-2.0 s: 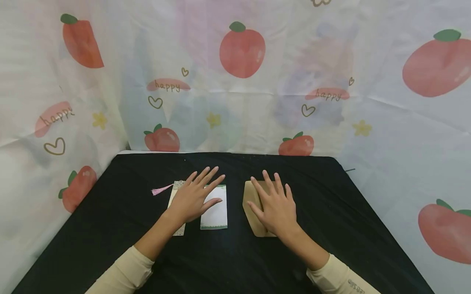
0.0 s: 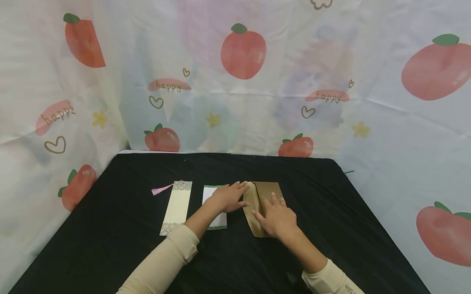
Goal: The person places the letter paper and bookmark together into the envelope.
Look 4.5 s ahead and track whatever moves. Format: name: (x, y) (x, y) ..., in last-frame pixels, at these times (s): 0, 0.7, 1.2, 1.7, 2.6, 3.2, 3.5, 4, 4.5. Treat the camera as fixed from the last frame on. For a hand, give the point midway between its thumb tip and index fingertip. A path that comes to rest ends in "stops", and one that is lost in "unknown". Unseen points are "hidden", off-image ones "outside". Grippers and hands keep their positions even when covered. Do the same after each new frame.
left hand: (257, 195) (259, 203) stops
right hand: (267, 204) (265, 207) (263, 212) (261, 213) (263, 213) stops

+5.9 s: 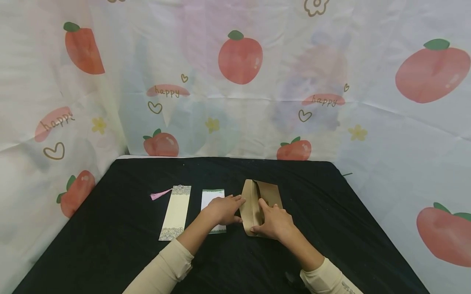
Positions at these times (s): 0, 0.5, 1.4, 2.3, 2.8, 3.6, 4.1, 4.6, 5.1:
left hand: (252, 210) (243, 212) (225, 205) (218, 202) (221, 206) (221, 209) (223, 209) (225, 205) (227, 201)

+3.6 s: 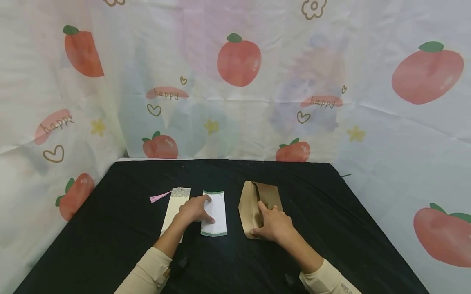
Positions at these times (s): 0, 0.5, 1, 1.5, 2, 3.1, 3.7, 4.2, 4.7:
white letter paper with green edges: (214, 213) (214, 212) (216, 211) (217, 207) (217, 205) (224, 199) (234, 200) (236, 200) (240, 202)
left hand: (220, 211) (223, 211) (225, 207) (226, 202) (226, 201) (232, 196) (241, 197) (243, 197) (247, 198)

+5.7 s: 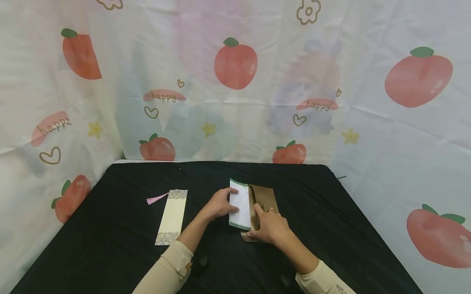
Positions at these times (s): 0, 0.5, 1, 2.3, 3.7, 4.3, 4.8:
white letter paper with green edges: (240, 205) (244, 206) (246, 206) (247, 206) stops
left hand: (246, 201) (249, 201) (250, 202) (252, 201) (253, 202) stops

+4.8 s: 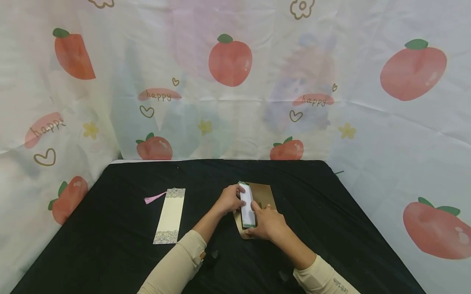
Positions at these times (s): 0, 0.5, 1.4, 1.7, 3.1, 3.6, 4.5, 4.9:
left hand: (253, 198) (254, 197) (257, 197) (258, 197) (247, 196) (243, 197) (229, 196) (218, 195)

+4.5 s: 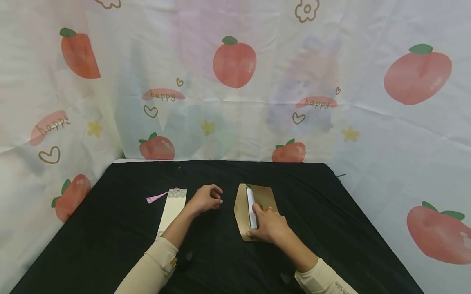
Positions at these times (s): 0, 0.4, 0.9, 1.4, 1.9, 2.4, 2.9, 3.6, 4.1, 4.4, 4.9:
left hand: (231, 197) (219, 195) (209, 195) (193, 195) (177, 194) (169, 197) (169, 202) (176, 199) (182, 203) (182, 204) (185, 205)

